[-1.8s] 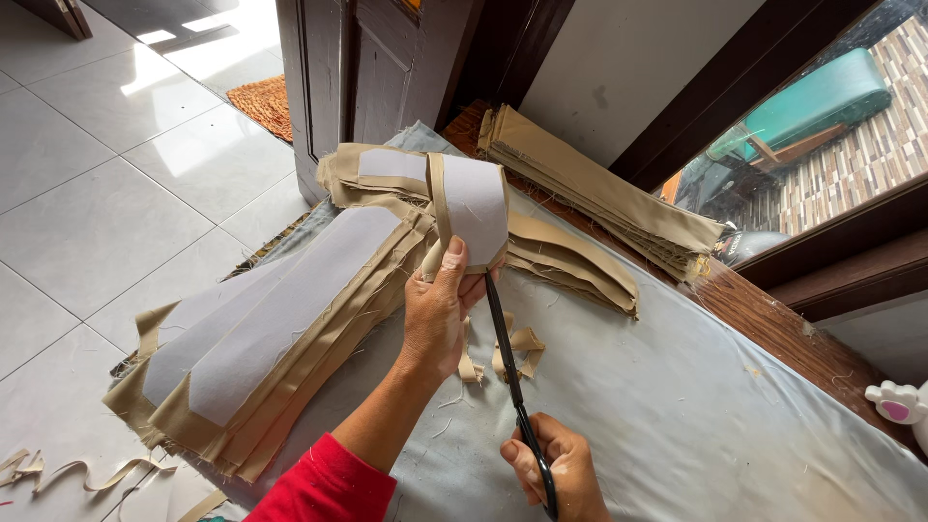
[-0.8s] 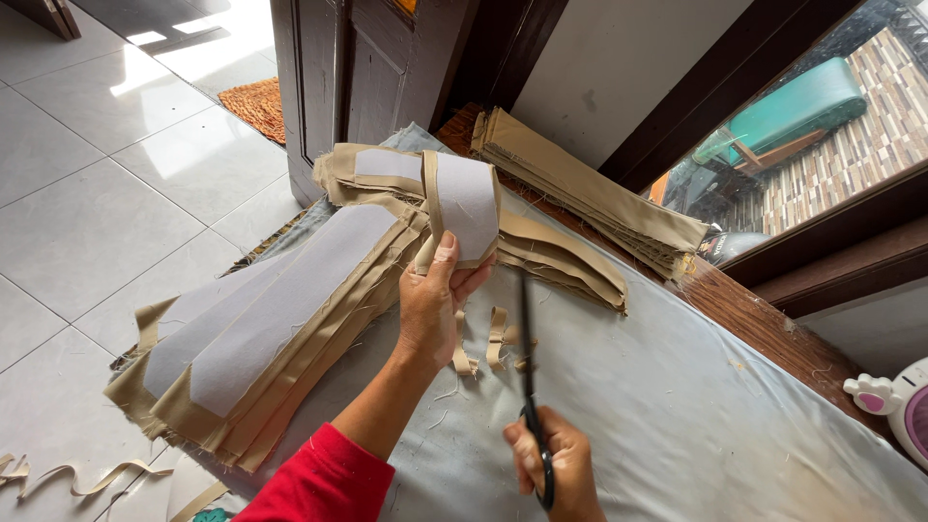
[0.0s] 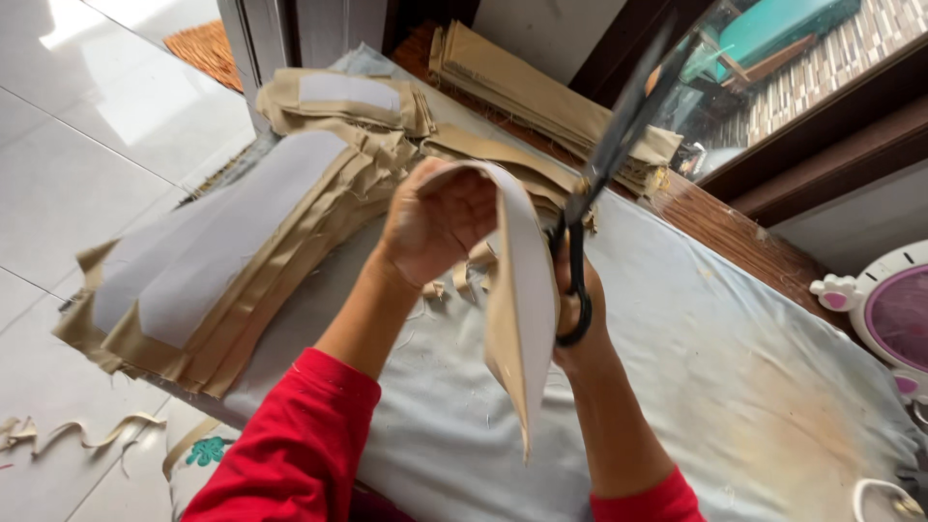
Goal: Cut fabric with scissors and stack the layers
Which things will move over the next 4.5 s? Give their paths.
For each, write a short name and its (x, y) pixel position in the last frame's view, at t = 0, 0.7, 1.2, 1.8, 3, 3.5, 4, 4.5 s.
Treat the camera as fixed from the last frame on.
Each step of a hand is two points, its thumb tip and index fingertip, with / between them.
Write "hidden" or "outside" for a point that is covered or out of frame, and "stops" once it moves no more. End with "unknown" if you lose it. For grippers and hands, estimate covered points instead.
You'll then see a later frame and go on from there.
black tailor's scissors: (583, 196) (562, 195) (597, 196) (490, 302) (493, 303) (563, 308) (574, 312) (534, 348)
tan collar piece with white interfacing: (519, 268) (441, 200) (452, 170) (412, 161) (412, 168) (423, 172) (463, 217) (461, 281)
left hand: (450, 167)/(476, 186) (316, 154)/(379, 153) (452, 196)/(465, 204) (431, 186)/(444, 189) (431, 193)/(445, 197) (439, 201)/(456, 195) (461, 239)/(471, 196) (456, 307)/(480, 271)
right hand: (562, 273)/(542, 257) (525, 260)/(536, 257) (543, 236)/(558, 238) (498, 370)/(503, 382) (500, 366)/(529, 385) (565, 380)/(577, 379) (592, 382)/(593, 371) (494, 305)/(491, 248)

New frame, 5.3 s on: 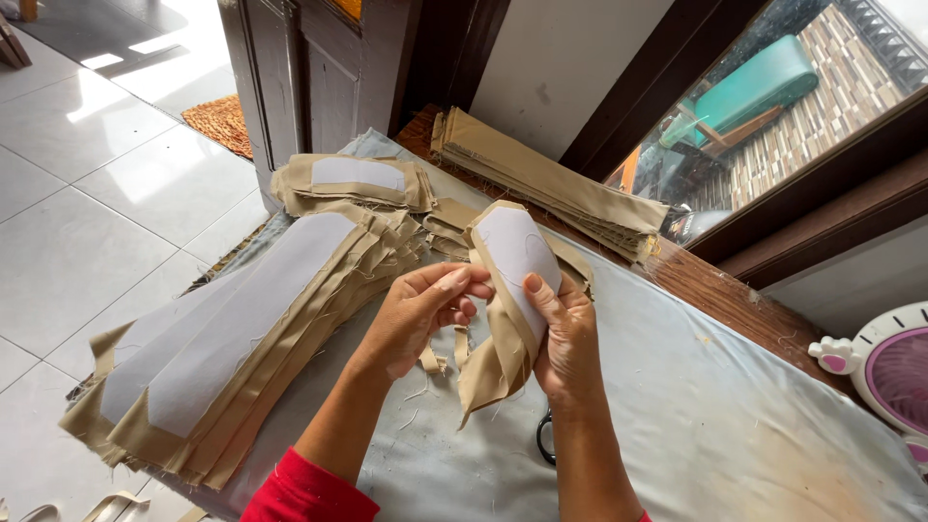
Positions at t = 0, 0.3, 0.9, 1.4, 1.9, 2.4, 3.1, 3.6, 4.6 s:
tan collar piece with white interfacing: (510, 290) (491, 292) (475, 332) (502, 356) (491, 365) (497, 364) (510, 374) (482, 320) (450, 260)
left hand: (467, 279)/(486, 278) (452, 269)/(466, 268) (429, 256)/(431, 251) (489, 295)/(486, 286) (477, 294)/(465, 300) (494, 318)/(483, 306) (496, 317)/(477, 309) (468, 293)/(463, 294) (472, 300)/(471, 270)
right hand: (526, 277)/(528, 279) (502, 284)/(505, 285) (462, 335)/(471, 326) (503, 285)/(502, 269) (516, 280)/(498, 270) (509, 286)/(504, 293) (492, 310)/(494, 305) (489, 320)/(486, 306) (505, 348)/(520, 337)

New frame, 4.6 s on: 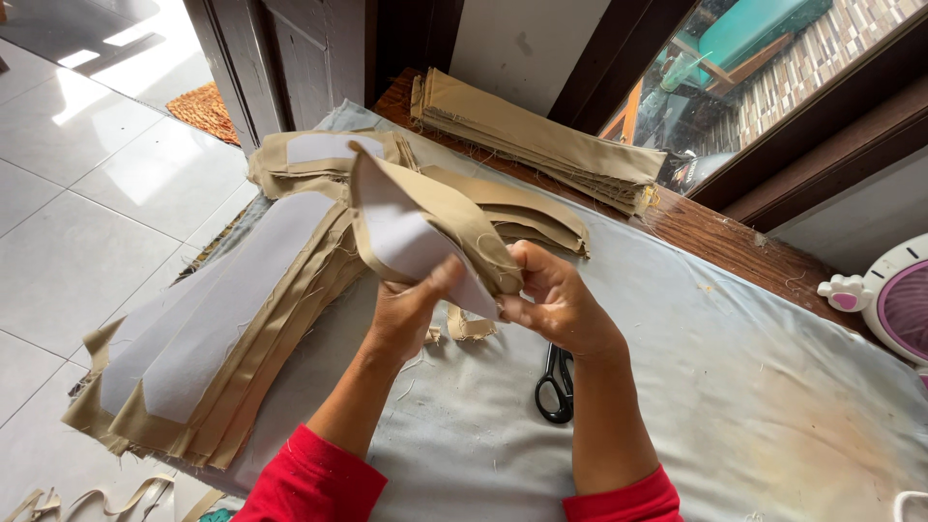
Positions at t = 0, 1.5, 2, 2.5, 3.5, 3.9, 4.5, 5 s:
tan collar piece with white interfacing: (428, 232) (388, 336) (407, 327) (382, 338) (467, 331) (469, 328) (513, 346) (485, 279)
left hand: (456, 271)/(453, 240) (503, 307)/(496, 277) (431, 285)/(417, 266) (466, 249)/(435, 234) (458, 279)/(435, 232) (429, 262)/(420, 228) (474, 290)/(476, 274) (382, 223)/(382, 223)
right hand: (490, 317)/(504, 305) (518, 309)/(492, 260) (496, 294)/(492, 285) (457, 300)/(463, 297) (465, 298)/(470, 317) (467, 288)/(476, 302) (486, 292)/(488, 302) (576, 319)/(576, 319)

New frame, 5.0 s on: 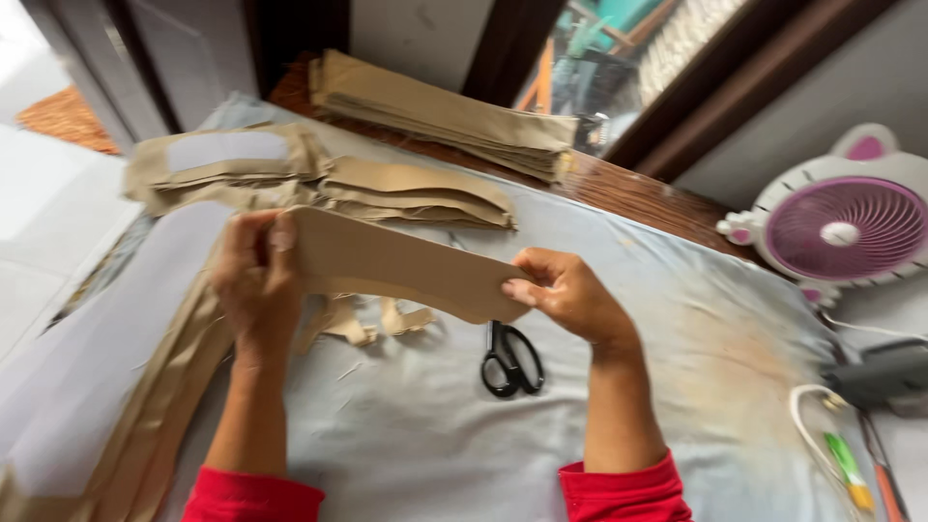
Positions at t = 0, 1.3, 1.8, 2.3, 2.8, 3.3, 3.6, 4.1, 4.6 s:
tan collar piece with white interfacing: (406, 268) (429, 252) (434, 261) (441, 227) (410, 251) (392, 291) (396, 290) (417, 182) (409, 192)
left hand: (283, 225)/(283, 225) (308, 253)/(309, 229) (333, 263)/(339, 243) (312, 246)/(307, 246) (320, 262)/(318, 225) (261, 300)/(270, 288) (248, 279)/(231, 284) (327, 248)/(322, 228) (367, 256)/(364, 234)
right hand: (504, 293)/(504, 293) (540, 248)/(535, 227) (528, 259)/(526, 240) (532, 244)/(534, 224) (511, 257)/(504, 229) (516, 299)/(504, 279) (498, 301)/(492, 306) (489, 198)/(487, 176) (397, 212)/(408, 185)

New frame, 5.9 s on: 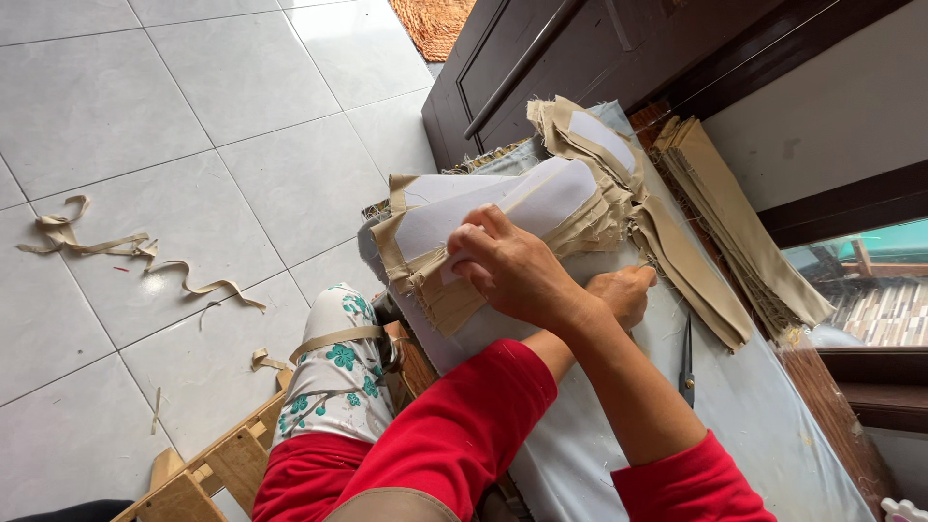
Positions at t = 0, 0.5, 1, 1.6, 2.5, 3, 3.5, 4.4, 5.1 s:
black tailor's scissors: (687, 380) (687, 380) (687, 380) (687, 380) (687, 380) (687, 380) (687, 380) (680, 396) (674, 363)
tan collar piece with white interfacing: (515, 225) (542, 228) (586, 230) (543, 248) (531, 278) (541, 236) (538, 244) (555, 257) (595, 241)
left hand: (651, 299)/(661, 284) (629, 248)/(546, 207) (588, 181)/(573, 173) (548, 210)/(522, 210) (615, 309)/(595, 294) (625, 248)/(601, 244) (622, 257)/(599, 248) (623, 288)/(619, 281) (683, 287)/(685, 272)
right hand: (461, 276)/(456, 258) (676, 185)/(687, 179) (647, 295)/(638, 301) (645, 365)/(648, 315) (673, 368)/(685, 354) (580, 321)/(646, 307) outside (653, 455)/(650, 444) (656, 431)/(635, 420)

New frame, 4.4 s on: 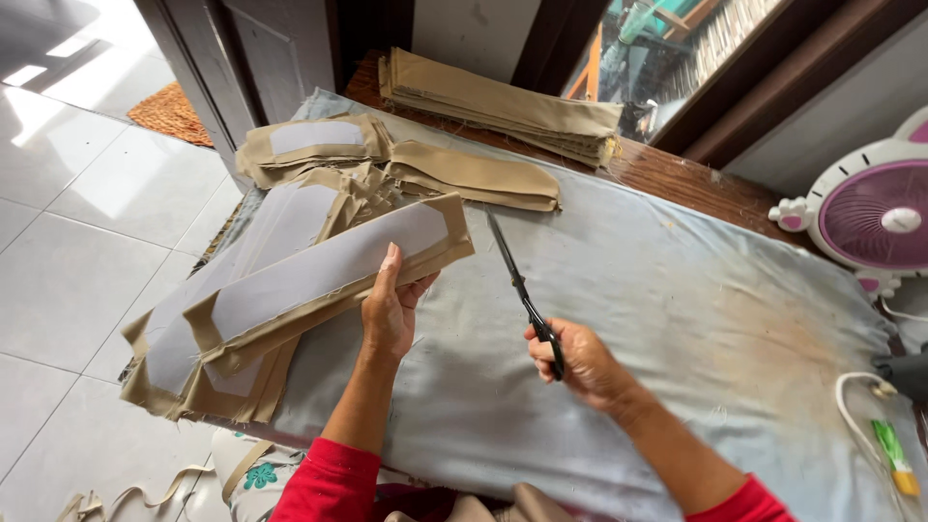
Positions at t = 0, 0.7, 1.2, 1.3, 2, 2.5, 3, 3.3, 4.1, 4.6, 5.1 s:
black tailor's scissors: (522, 290) (480, 279) (468, 281) (459, 274) (456, 272) (460, 266) (463, 273) (465, 269) (471, 274) stops
tan collar piece with white interfacing: (334, 273) (330, 246) (316, 237) (313, 237) (313, 247) (319, 247) (323, 248) (326, 248) (331, 248) stops
left hand: (393, 258)/(400, 248) (410, 230)/(420, 210) (407, 197)/(398, 184) (407, 199)/(399, 187) (405, 210)/(395, 196) (417, 216)/(410, 202) (421, 218)/(414, 202) (427, 220)/(421, 202) (430, 222)/(418, 208) (436, 226)/(425, 210) (440, 228)/(427, 211)
right hand: (529, 355)/(529, 345) (484, 353)/(484, 347) (478, 354)/(476, 352) (470, 350)/(472, 349) (465, 346)/(478, 356) (470, 342)/(475, 348) (467, 344)/(481, 356) (468, 341)/(480, 352) (473, 342)/(481, 358) (474, 341)/(487, 352) (473, 340)/(489, 355)

